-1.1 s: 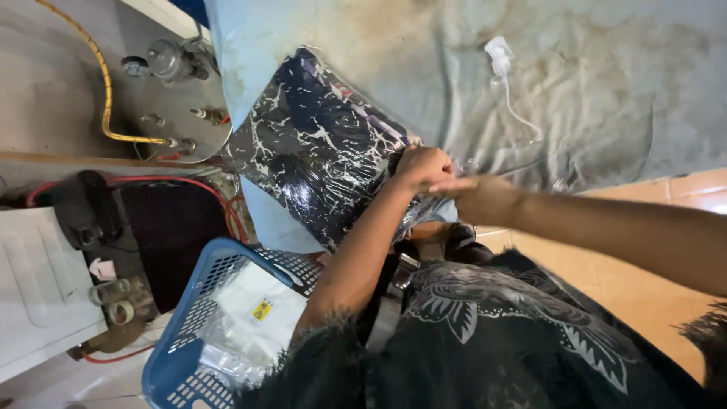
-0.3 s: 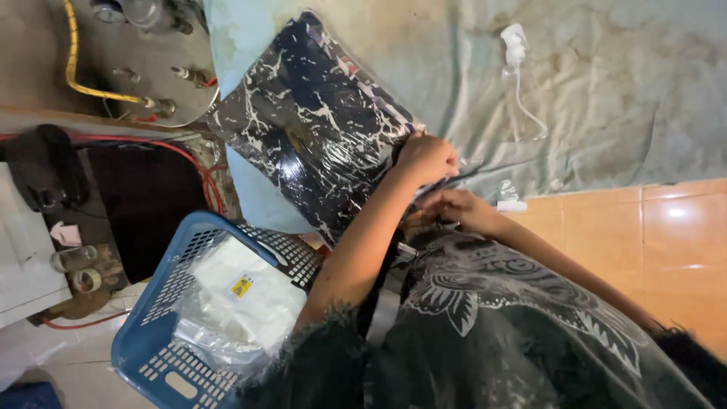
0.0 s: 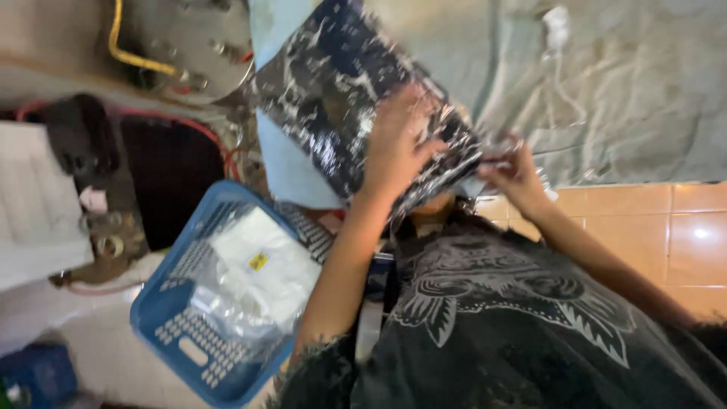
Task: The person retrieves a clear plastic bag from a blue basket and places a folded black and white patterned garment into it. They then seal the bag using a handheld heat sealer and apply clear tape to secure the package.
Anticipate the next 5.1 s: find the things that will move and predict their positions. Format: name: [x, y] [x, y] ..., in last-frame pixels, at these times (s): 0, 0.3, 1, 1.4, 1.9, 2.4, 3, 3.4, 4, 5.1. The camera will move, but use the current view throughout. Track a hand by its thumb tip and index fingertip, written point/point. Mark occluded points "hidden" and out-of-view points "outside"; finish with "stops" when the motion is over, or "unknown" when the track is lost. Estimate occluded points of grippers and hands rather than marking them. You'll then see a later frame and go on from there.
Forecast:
black and white patterned garment in clear plastic bag: [361, 105] [366, 113] [379, 99] [378, 95] [379, 98] [375, 97] [377, 99] [379, 97] [379, 100] [375, 106]
left hand: [443, 146]/[430, 100] [390, 215]/[351, 196] [415, 213]/[416, 216] [415, 214]/[408, 203] [432, 196]/[433, 188] [431, 185]/[428, 185] [422, 193]/[420, 192] [423, 190]/[424, 184] [432, 187]/[429, 188] [429, 183]/[426, 180]
right hand: [488, 171]/[494, 150] [488, 109]/[496, 101] [426, 227]/[423, 204] [419, 209]/[417, 200] [440, 191]/[436, 193] [431, 199]/[434, 192] [434, 203]/[439, 195] [424, 202]/[426, 194] [384, 305]/[369, 288] [382, 276]/[391, 277]

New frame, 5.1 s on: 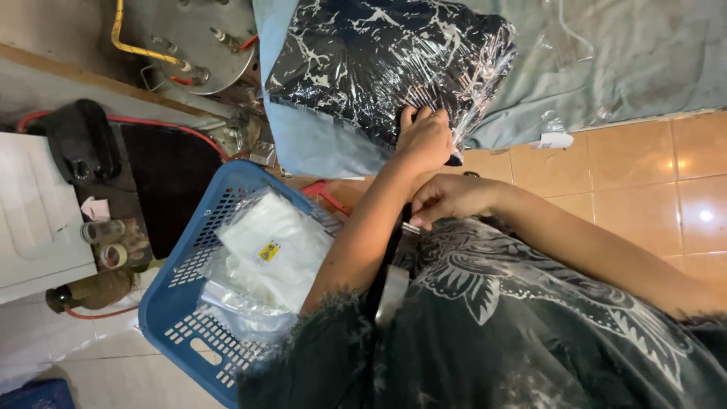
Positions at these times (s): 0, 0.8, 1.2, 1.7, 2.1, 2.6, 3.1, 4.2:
left hand: [448, 137]/[444, 136] [449, 144]/[443, 149] [451, 141]/[445, 145] [451, 137]/[452, 136] [382, 97]/[379, 71] [361, 112]/[331, 112] [346, 101]/[316, 102] [441, 151]/[436, 117]
right hand: [416, 225]/[423, 227] [469, 135]/[481, 106] [464, 146]/[480, 134] [472, 156]/[465, 148] [403, 240]/[380, 234] [412, 206]/[407, 195] [400, 215]/[392, 212] [449, 147]/[452, 130]

